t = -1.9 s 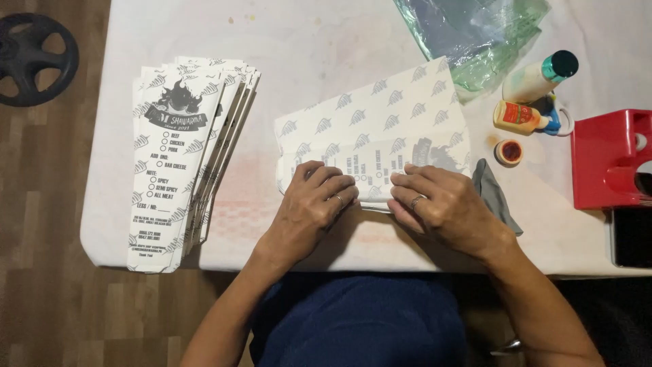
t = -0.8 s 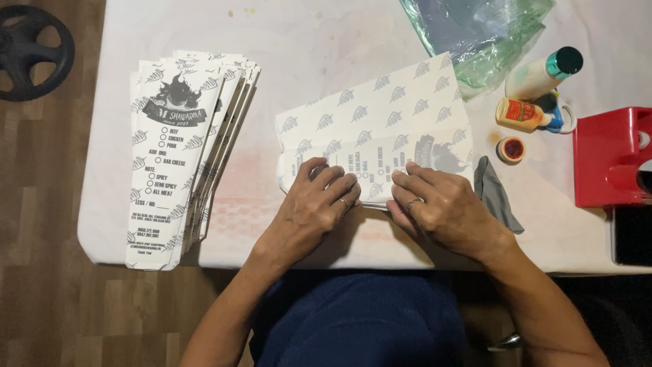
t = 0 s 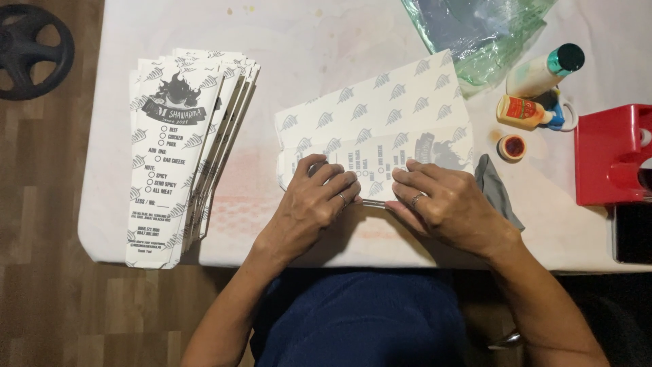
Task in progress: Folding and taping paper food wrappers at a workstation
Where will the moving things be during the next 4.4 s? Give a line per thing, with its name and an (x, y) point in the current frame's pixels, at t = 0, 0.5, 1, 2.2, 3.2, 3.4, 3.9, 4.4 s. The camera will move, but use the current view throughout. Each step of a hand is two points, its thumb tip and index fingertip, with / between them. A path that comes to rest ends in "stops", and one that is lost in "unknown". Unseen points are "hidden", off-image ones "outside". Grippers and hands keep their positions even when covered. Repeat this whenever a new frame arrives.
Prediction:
left hand: (360, 194)/(358, 190) (360, 191)/(358, 188) (360, 194)/(358, 188) (356, 183)/(354, 185) (358, 193)/(356, 191) (356, 185)/(352, 186) (359, 188)/(352, 187) (309, 189)/(307, 187)
right hand: (387, 196)/(390, 188) (392, 193)/(393, 190) (391, 191)/(394, 190) (389, 190)/(392, 187) (395, 193)/(397, 193) (397, 188)/(401, 192) (365, 194)/(365, 194) (364, 194)/(364, 195)

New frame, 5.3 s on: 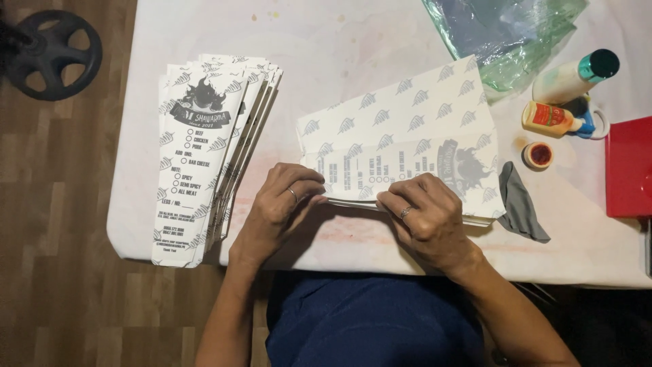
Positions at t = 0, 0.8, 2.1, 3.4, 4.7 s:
left hand: (326, 193)/(324, 193) (325, 180)/(312, 189) (357, 213)/(364, 187) (377, 244)/(415, 190) (336, 199)/(419, 195)
right hand: (380, 199)/(381, 201) (382, 189)/(381, 184) (413, 194)/(413, 193) (436, 199)/(442, 192) (523, 157)/(543, 161)

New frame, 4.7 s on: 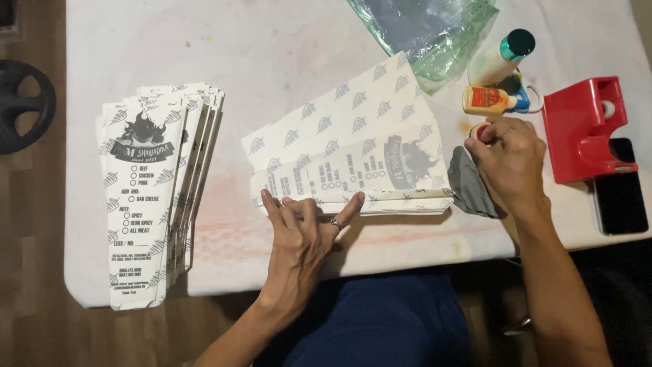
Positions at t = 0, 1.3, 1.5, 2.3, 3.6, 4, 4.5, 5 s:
printed paper shawarma wrapper: (349, 144) (343, 144) (340, 143) (333, 148) (341, 150) (342, 147) (341, 149) (336, 139)
small round jar with red top: (483, 135) (396, 192) (333, 194) (312, 199) (303, 198) (232, 197) stops
left hand: (289, 212)/(363, 195) (306, 211)/(357, 192) (342, 237)/(301, 199) (322, 224)/(303, 192) (324, 202)/(316, 191) (239, 200)/(227, 188) (330, 223)/(332, 208) (341, 222)/(324, 192)
right hand: (467, 141)/(485, 142) (391, 219)/(388, 198) (327, 205)/(322, 197) (300, 217)/(299, 186) (347, 214)/(346, 206) (345, 209)/(344, 202) (345, 198)/(345, 198) (338, 185)/(340, 189)

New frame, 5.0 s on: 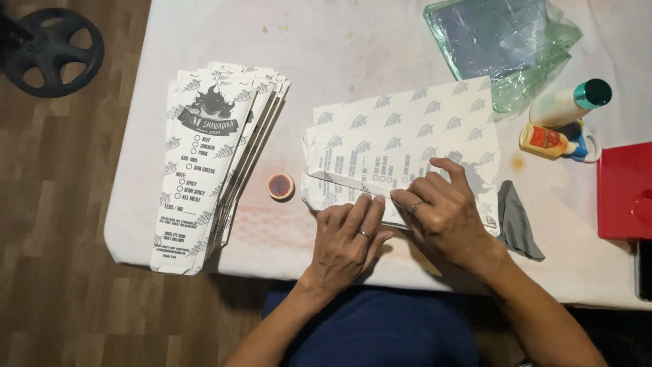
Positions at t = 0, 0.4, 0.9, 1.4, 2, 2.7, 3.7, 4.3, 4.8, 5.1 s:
printed paper shawarma wrapper: (404, 149) (404, 152) (401, 152) (405, 174) (408, 178) (411, 178) (409, 181) (409, 179) (406, 179) (406, 174)
left hand: (393, 231)/(383, 198) (400, 227)/(382, 192) (399, 226)/(382, 193) (399, 223)/(382, 192) (359, 184)/(360, 180) (358, 182)/(361, 181) (373, 192)/(382, 186) (371, 189)/(384, 186) (403, 224)/(400, 187) (404, 237)/(388, 211)
right hand: (395, 193)/(395, 198) (412, 87)/(412, 86) (409, 90)/(411, 91) (397, 194)/(401, 195) (398, 193)/(401, 196) (445, 209)/(445, 211) (460, 215)/(458, 214) (463, 216)/(460, 210) (456, 227)/(448, 210) (389, 191)/(376, 169)

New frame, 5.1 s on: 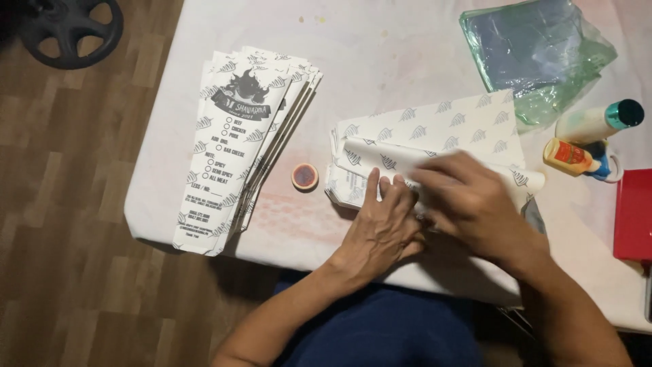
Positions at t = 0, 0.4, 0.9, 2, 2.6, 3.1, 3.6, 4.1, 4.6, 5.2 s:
printed paper shawarma wrapper: (433, 181) (436, 186) (435, 184) (428, 180) (433, 185) (436, 184) (440, 186) (440, 177) (371, 140) (357, 136)
small round jar with red top: (304, 176) (296, 179) (399, 156) (342, 146) (512, 162) (363, 152) (547, 179) stops
left hand: (426, 244)/(411, 216) (423, 232)/(410, 226) (437, 256)/(439, 208) (429, 252)/(433, 212) (431, 258)/(451, 200) (437, 251)/(439, 206) (400, 195)/(423, 187) (421, 191)/(413, 198) (369, 182)/(357, 166) (325, 137)/(333, 138)
right hand: (423, 197)/(413, 173) (299, 188)/(291, 180) (393, 166)/(391, 151) (335, 164)/(324, 145) (505, 181)/(505, 158) (357, 167)/(349, 152) (533, 183)/(541, 166) (527, 183)/(542, 172) stops

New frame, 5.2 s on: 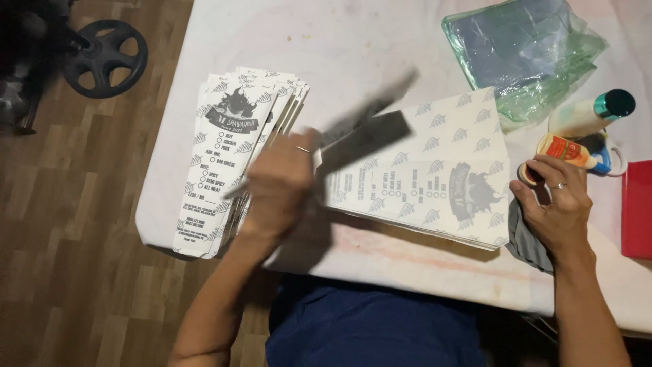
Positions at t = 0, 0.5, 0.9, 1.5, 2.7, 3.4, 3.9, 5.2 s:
printed paper shawarma wrapper: (328, 138) (229, 152) (225, 160) stops
left hand: (300, 141)/(309, 141) (234, 164)/(206, 166) (250, 189)/(207, 166) (376, 212)/(379, 201) (388, 212)/(390, 207) stops
right hand: (514, 179)/(532, 164) (516, 177)/(532, 163) (493, 182)/(507, 163) (415, 222)/(417, 214) (409, 218)/(415, 208) (413, 218)/(418, 210) (411, 219)/(414, 209) (421, 208)/(421, 205)

